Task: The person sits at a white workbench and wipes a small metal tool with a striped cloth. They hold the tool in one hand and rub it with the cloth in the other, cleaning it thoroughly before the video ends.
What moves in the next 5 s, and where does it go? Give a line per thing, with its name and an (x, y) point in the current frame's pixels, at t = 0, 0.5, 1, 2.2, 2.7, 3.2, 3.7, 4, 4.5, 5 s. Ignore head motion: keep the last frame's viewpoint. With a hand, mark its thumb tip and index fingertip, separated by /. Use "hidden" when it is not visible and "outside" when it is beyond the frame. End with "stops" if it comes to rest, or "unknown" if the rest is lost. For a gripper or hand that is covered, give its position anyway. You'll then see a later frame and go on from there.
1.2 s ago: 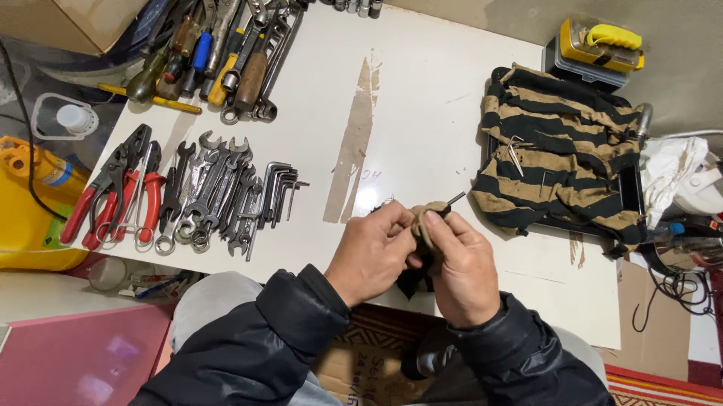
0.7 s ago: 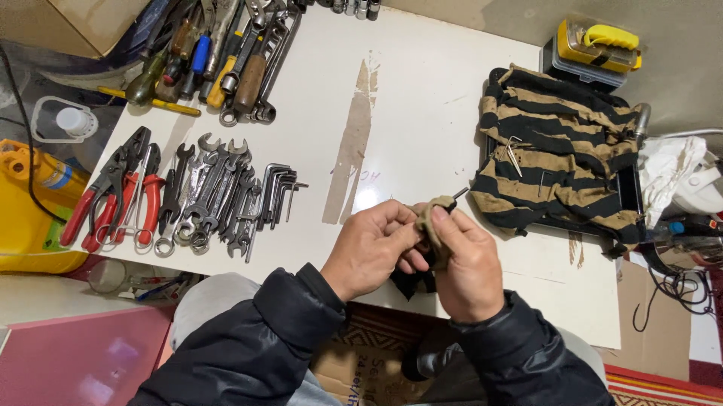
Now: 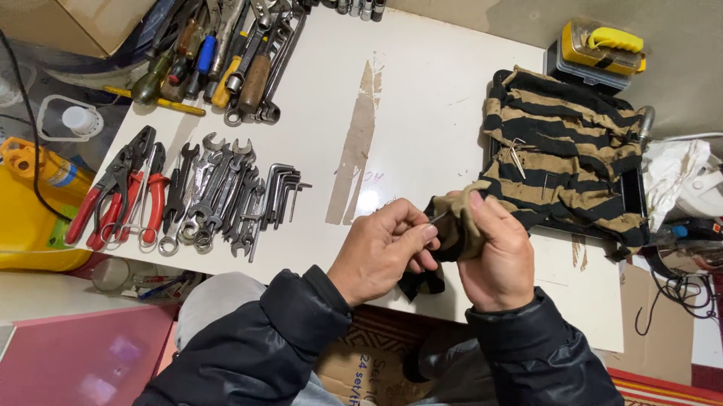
black and tan striped rag: (452, 229) (455, 230) (453, 231) (450, 235) (442, 235) (434, 241) (440, 233) (448, 226) (458, 221) (446, 228)
metal hex key: (438, 217) (442, 217) (437, 213) (428, 225) (425, 226) (426, 225) (427, 225) (437, 209) (444, 214) (428, 214)
left hand: (436, 227)/(432, 234) (435, 227)/(434, 234) (422, 218)/(423, 223) (415, 215)/(417, 233) (418, 212)/(420, 234) (426, 223)/(422, 231) (420, 211)/(419, 234) (419, 208)/(416, 241) (419, 215)/(418, 242) (425, 222)/(412, 240)
right hand: (473, 192)/(460, 204) (478, 195)/(461, 199) (474, 196)/(459, 199) (471, 198)/(458, 204) (457, 207)/(447, 210) (443, 219)/(437, 230) (456, 201)/(445, 212) (478, 184)/(446, 180) (503, 186)/(482, 183) (470, 194)/(451, 198)

